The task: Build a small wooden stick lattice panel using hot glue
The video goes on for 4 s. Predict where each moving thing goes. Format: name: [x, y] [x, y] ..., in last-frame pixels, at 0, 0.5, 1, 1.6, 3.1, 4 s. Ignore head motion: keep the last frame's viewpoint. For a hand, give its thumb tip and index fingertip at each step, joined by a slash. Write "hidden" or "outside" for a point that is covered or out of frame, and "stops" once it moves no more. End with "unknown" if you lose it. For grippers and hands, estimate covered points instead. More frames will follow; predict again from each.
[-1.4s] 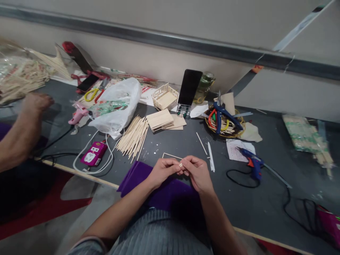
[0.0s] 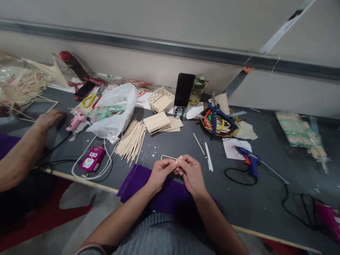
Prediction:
short wooden stick pieces: [177, 160] [178, 160] [177, 162] [179, 161] [152, 147] [155, 149]
left hand: [179, 163]/[179, 169] [178, 162]/[178, 169] [178, 162]/[178, 164] [180, 164]/[180, 167] [152, 150]/[152, 151] [155, 153]/[155, 153]
right hand: [177, 159]/[179, 164] [177, 159]/[178, 164] [177, 160]/[178, 162] [179, 159]/[181, 163] [233, 162]/[234, 162] [264, 168]/[261, 163]

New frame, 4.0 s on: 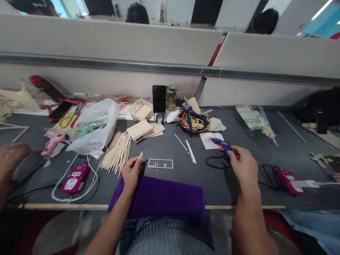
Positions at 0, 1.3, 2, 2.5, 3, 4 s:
short wooden stick pieces: [141, 155] [147, 142] [148, 143] [149, 145] [156, 144] [159, 146]
blue-handled cutting pliers: [192, 116] [182, 131] [159, 153] [168, 150] [191, 118] [191, 119]
left hand: [142, 157]/[142, 158] [146, 144]/[148, 146] [147, 152]/[151, 150] [150, 147]/[151, 149] [157, 146]/[158, 149] [160, 146]/[161, 150]
right hand: [229, 150]/[228, 148] [184, 141]/[182, 127] [168, 167]/[165, 150] [175, 162]/[174, 146] [190, 124]/[197, 116] [185, 124]/[186, 127]

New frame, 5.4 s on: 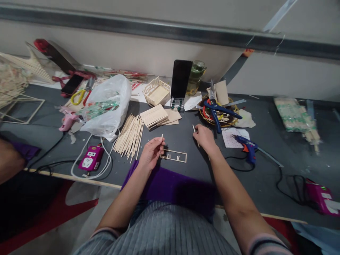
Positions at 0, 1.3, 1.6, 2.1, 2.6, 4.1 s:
short wooden stick pieces: [162, 137] [181, 149] [180, 148] [180, 146] [182, 148] [176, 142]
long thin wooden stick: [196, 135] [192, 138] [192, 138] [195, 137] [196, 139] [187, 134]
left hand: [164, 139]/[163, 139] [182, 149]/[183, 151] [182, 149]/[181, 150] [181, 148]/[181, 149] [184, 150]/[182, 151] [178, 143]/[177, 146]
right hand: [196, 133]/[194, 130] [183, 143]/[183, 146] [183, 143]/[182, 146] [182, 142]/[182, 143] [184, 145]/[183, 147] [227, 146]/[224, 144]

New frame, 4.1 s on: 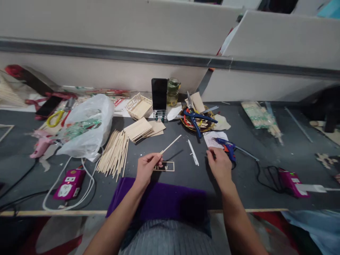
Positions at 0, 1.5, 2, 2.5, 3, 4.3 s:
long thin wooden stick: [171, 144] [185, 156] [186, 161] [184, 161] [181, 162] [187, 163]
blue-handled cutting pliers: [197, 120] [173, 168] [172, 170] [176, 167] [175, 165] [176, 163]
left hand: [163, 154]/[163, 157] [160, 161]/[161, 169] [163, 162]/[163, 172] [170, 158]/[169, 166] [172, 156]/[170, 165] [173, 151]/[172, 160]
right hand: [209, 151]/[207, 149] [178, 171]/[172, 158] [174, 175]/[171, 160] [178, 173]/[174, 162] [179, 173]/[174, 161] [179, 167]/[176, 164]

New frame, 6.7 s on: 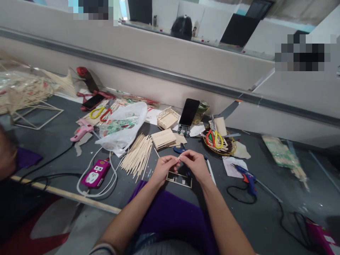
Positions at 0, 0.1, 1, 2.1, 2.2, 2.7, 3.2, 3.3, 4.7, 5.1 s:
short wooden stick pieces: [178, 159] [177, 162] [166, 174] [162, 174] [171, 172] [184, 164] [179, 153] [176, 152] [178, 155] [181, 158]
long thin wooden stick: [157, 152] [157, 152] [157, 152] [195, 151] [201, 151] [204, 148] stops
red and yellow handled scissors: [214, 136] [214, 136] [214, 136] [214, 136] [214, 136] [214, 136] [214, 136] [214, 136] hidden [203, 173]
left hand: [180, 158]/[180, 162] [179, 163]/[178, 163] [169, 175]/[168, 175] [165, 175]/[163, 173] [174, 173]/[170, 170] [189, 168]/[184, 163] [183, 155]/[178, 151] [181, 155]/[176, 152] [182, 158]/[178, 155] [183, 160]/[181, 158]
right hand: [179, 157]/[180, 158] [177, 161]/[178, 164] [207, 170]/[203, 164] [198, 158]/[195, 159] [205, 157]/[202, 158] [193, 161]/[190, 161] [189, 163]/[187, 163] [190, 162]/[188, 160] unknown

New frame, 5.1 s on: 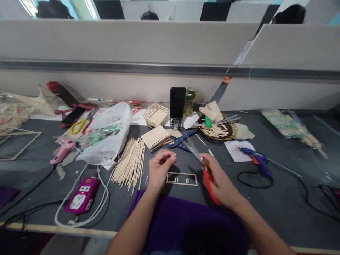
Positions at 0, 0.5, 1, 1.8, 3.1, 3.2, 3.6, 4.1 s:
short wooden stick pieces: [175, 155] [170, 162] [171, 161] [180, 163] [176, 155] [176, 156] [183, 160] [188, 170]
red and yellow handled scissors: [205, 167] [197, 181] [197, 180] [200, 183] [221, 121] [219, 122] [222, 128] [222, 128]
left hand: [177, 156]/[175, 156] [178, 162]/[180, 163] [179, 162]/[180, 163] [181, 163]/[181, 163] [178, 155]/[177, 152] [179, 156]/[177, 153] [187, 162]/[183, 158] [194, 174]/[192, 163]
right hand: [203, 171]/[198, 156] [190, 184]/[193, 174] [192, 182]/[192, 174] [192, 181]/[193, 178] [221, 122]/[224, 121] [219, 122]/[222, 122] [199, 146]/[195, 145] [193, 171]/[191, 173]

